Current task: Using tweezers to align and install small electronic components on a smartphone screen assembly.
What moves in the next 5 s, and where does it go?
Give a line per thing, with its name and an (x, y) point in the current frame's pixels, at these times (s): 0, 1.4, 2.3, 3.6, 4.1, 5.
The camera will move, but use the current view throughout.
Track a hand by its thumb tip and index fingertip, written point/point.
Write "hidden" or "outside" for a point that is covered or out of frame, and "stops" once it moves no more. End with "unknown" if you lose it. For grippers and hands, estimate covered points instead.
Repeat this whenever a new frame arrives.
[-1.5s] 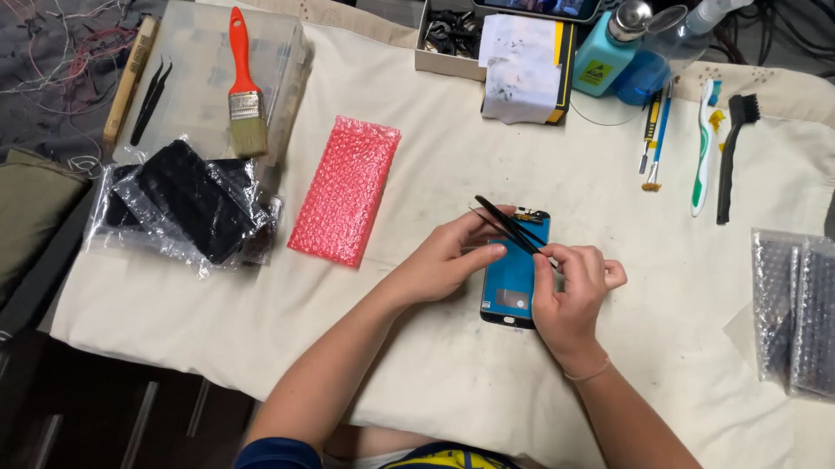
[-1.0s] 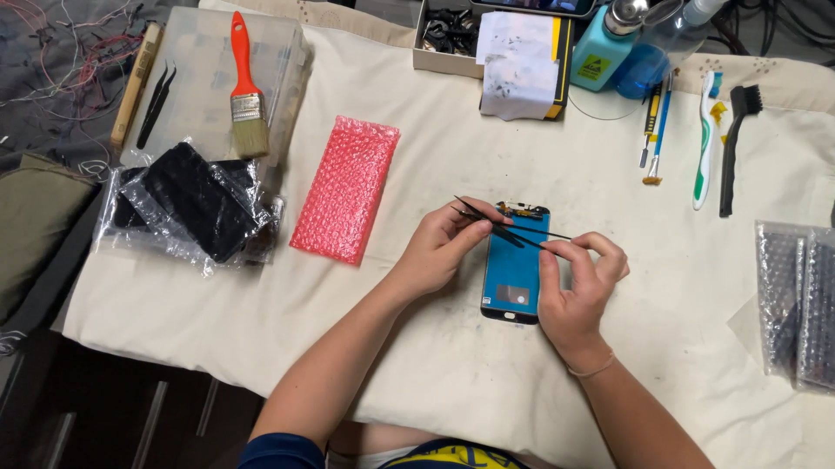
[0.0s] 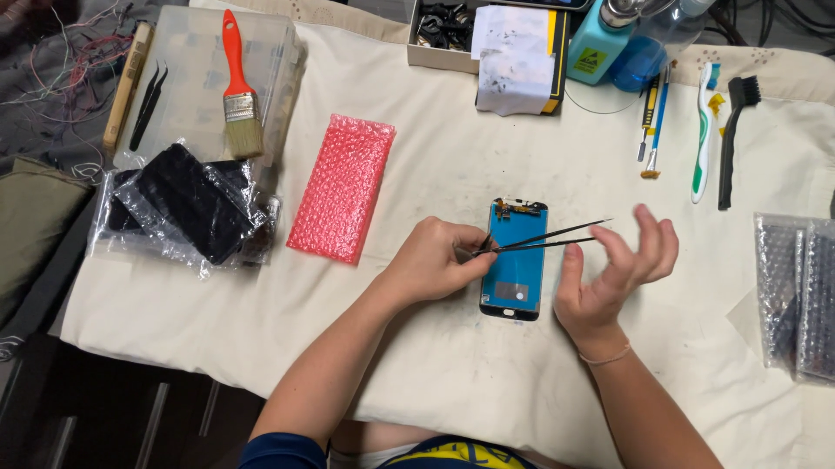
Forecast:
blue-backed phone screen assembly: (514, 259) (514, 259) (514, 259) (514, 259) (483, 262) (472, 260)
black straight tweezers: (545, 240) (577, 247) (575, 243) (567, 244) (549, 232) (534, 236)
black flat-handled tweezers: (481, 246) (467, 218) (468, 233) (462, 229) (463, 233) (456, 222)
left hand: (491, 257)/(494, 255) (466, 223)/(472, 224) (470, 241)/(475, 252) (451, 235)/(462, 227) (453, 236)/(466, 227) (448, 229)/(457, 220)
right hand: (575, 244)/(592, 233) (575, 219)/(569, 243) (567, 226)/(557, 238) (539, 248)/(529, 238) (521, 234)/(511, 226) (514, 227)/(508, 223)

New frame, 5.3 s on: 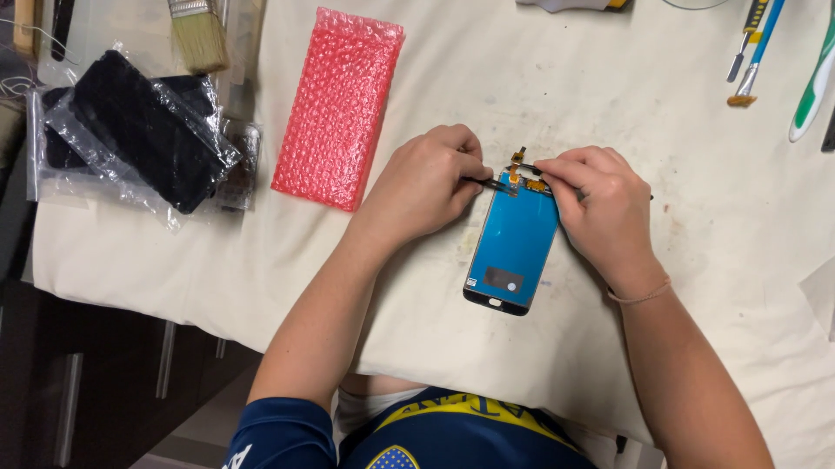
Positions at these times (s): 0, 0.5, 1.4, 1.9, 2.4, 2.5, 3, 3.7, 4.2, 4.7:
blue-backed phone screen assembly: (514, 240) (509, 242) (523, 247) (541, 203) (535, 153) (535, 153) (537, 119) stops
black straight tweezers: (578, 181) (583, 184) (583, 183) (623, 187) (587, 260) (601, 262) (625, 200) (621, 194) (619, 200) (618, 203)
black flat-handled tweezers: (485, 181) (484, 183) (498, 167) (518, 182) (491, 132) (501, 150) (478, 132) (475, 127) (476, 126) (502, 186)
left hand: (472, 185)/(486, 177) (468, 187)/(482, 179) (520, 179)/(486, 187) (508, 244)/(499, 187) (488, 152)/(474, 145) (543, 200)/(486, 162) (530, 178)/(468, 136) (524, 167)/(465, 130) (523, 169)/(465, 130) (512, 195)/(506, 184)
right hand: (549, 168)/(542, 163) (547, 180)/(540, 180) (558, 168)/(549, 164) (608, 173)/(602, 170) (571, 252)/(560, 245) (582, 255)/(573, 240) (601, 198)/(593, 188) (594, 188)/(588, 176) (580, 196)/(573, 192) (581, 192)/(575, 191)

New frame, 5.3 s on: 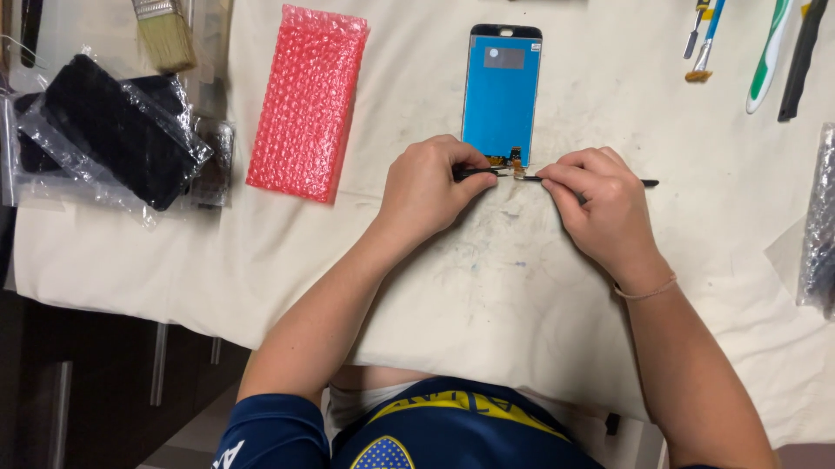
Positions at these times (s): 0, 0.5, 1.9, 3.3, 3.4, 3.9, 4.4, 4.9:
black straight tweezers: (584, 181) (585, 181) (577, 190) (571, 198) (571, 197) (573, 191) (573, 190) (645, 169)
black flat-handled tweezers: (470, 171) (486, 169) (503, 173) (504, 172) (502, 172) (458, 170) (459, 157) (458, 157)
left hand: (488, 179)/(486, 167) (490, 173)/(487, 170) (486, 179)/(476, 163) (491, 174)/(477, 153) (491, 176)/(481, 169) (497, 211)/(495, 190) (511, 214)/(507, 168) (510, 213)/(506, 170)
right hand: (548, 175)/(541, 177) (547, 174)/(542, 176) (553, 190)/(545, 176) (546, 198)/(518, 182) (544, 198)/(518, 182) (542, 196)/(520, 183) (544, 194)/(520, 181) (635, 160)/(643, 118)

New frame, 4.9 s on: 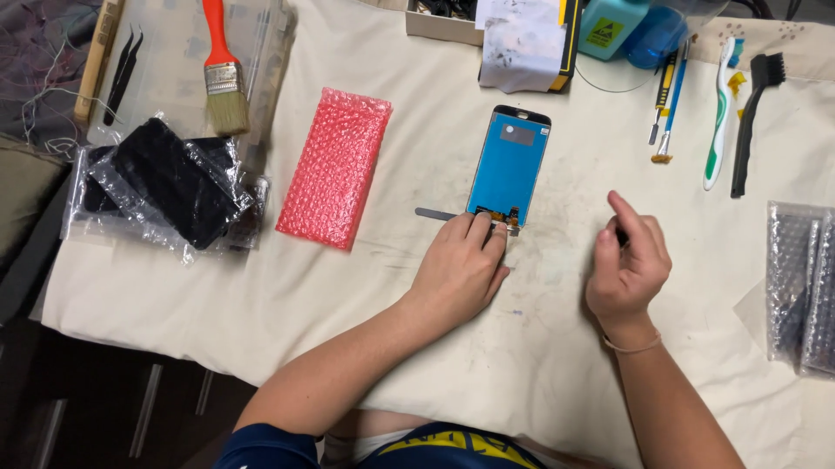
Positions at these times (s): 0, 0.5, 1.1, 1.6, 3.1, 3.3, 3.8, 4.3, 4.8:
black straight tweezers: (620, 236) (644, 209) (636, 243) (596, 249) (572, 275) (572, 276) (558, 280) stops
right hand: (610, 228)/(615, 194) (634, 217)/(653, 201) (595, 219)/(618, 209) (546, 235)/(550, 220) (530, 239)/(544, 265) (533, 234)/(542, 266) (520, 238)/(534, 261) stops

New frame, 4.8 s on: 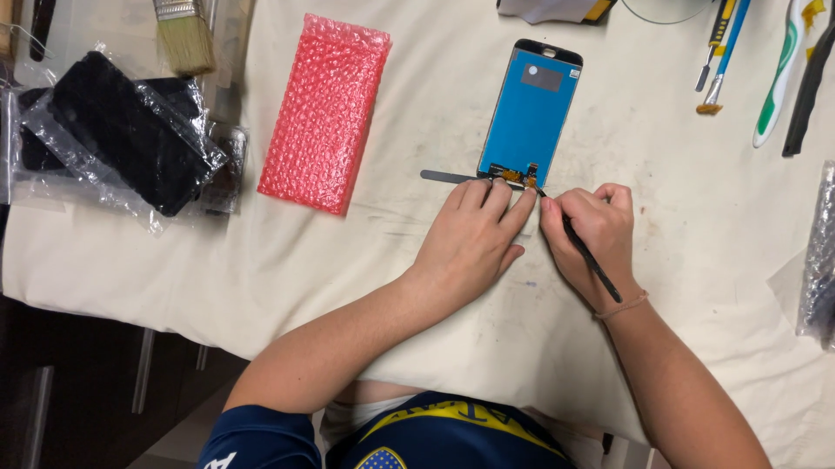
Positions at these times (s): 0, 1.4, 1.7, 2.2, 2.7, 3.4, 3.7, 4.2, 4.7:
black straight tweezers: (581, 246) (585, 248) (586, 250) (584, 247) (582, 247) (587, 246) (584, 246) (597, 246) (589, 247)

